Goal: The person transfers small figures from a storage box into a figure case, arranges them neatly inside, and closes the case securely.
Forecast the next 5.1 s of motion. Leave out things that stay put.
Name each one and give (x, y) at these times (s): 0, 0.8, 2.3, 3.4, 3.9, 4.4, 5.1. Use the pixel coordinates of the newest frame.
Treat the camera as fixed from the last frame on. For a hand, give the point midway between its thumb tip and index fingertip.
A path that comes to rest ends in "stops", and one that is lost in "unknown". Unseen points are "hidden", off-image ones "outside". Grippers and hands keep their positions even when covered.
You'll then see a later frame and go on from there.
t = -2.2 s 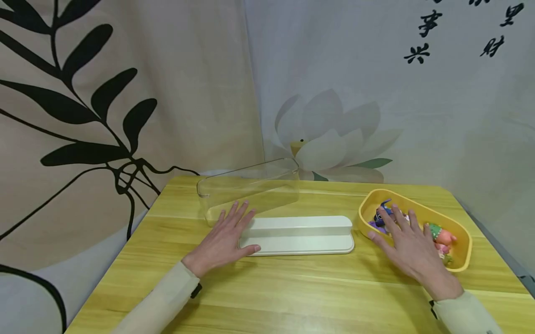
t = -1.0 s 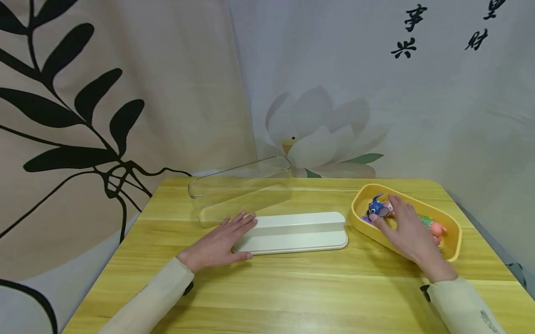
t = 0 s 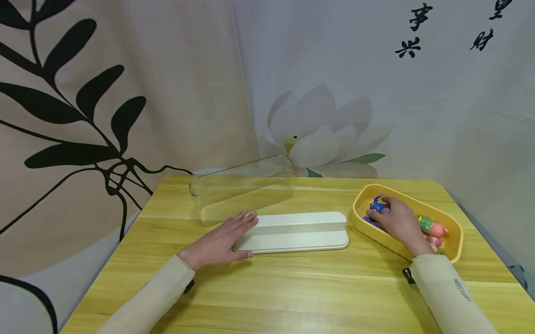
blue Stitch figure: (378, 207) (386, 202) (305, 212) (262, 236) (257, 239) stops
right hand: (370, 205) (377, 203) (298, 212) (257, 235) (252, 238) (248, 235) (250, 231)

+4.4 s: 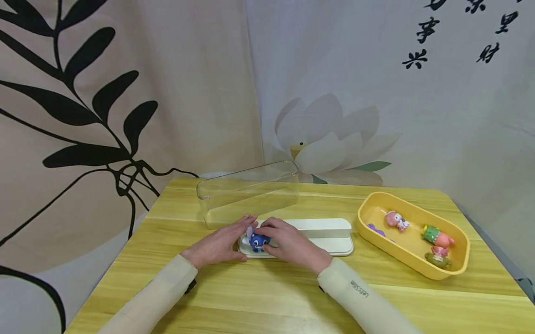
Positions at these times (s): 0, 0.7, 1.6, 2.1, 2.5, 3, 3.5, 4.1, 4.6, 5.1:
right hand: (253, 239) (256, 235) (329, 211) (373, 204) (381, 205) (376, 209) (372, 214) (369, 224) (369, 231) (375, 223)

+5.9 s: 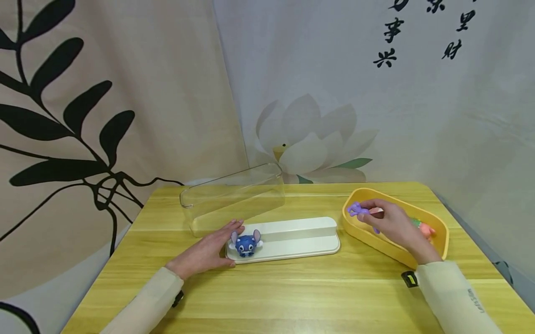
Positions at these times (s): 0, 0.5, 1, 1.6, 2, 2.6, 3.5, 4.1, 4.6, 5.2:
purple rabbit figure: (361, 212) (350, 209) (351, 210) (320, 221) (295, 232) (278, 242) (272, 241) stops
right hand: (354, 211) (345, 210) (339, 212) (313, 222) (288, 234) (271, 243) (265, 236) (271, 233) (268, 232) (270, 228)

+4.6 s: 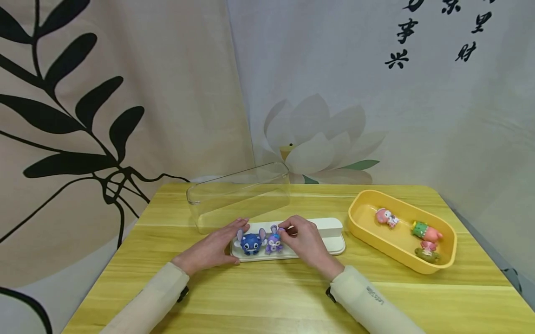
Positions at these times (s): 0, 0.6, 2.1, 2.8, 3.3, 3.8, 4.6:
right hand: (274, 231) (276, 227) (386, 214) (396, 222) (388, 209) (379, 202) (374, 209)

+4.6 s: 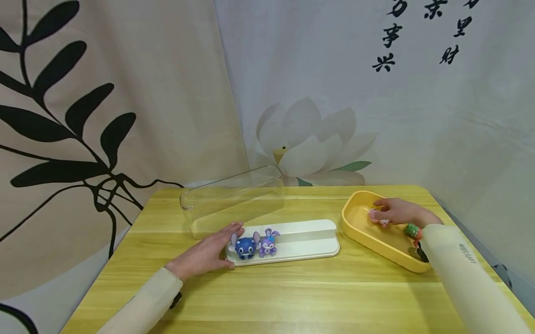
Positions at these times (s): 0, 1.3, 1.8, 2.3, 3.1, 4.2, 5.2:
pink and white hooded figure: (379, 217) (370, 218) (372, 205) (367, 199) (344, 209) (301, 234) (289, 241)
right hand: (366, 210) (364, 219) (366, 204) (362, 197) (337, 209) (294, 234) (283, 242)

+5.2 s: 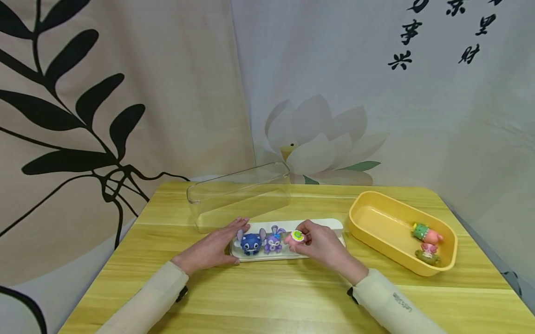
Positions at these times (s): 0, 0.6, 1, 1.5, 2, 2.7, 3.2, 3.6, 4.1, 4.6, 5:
pink pig figure in green: (427, 234) (427, 234) (427, 234) (427, 234) (427, 234) (427, 234) (427, 234) (427, 234) (427, 234) (419, 231) (409, 229)
right hand: (289, 240) (288, 243) (293, 243) (291, 242) (302, 231) (352, 218) (386, 219) (402, 221) (403, 223) (399, 222) (389, 222)

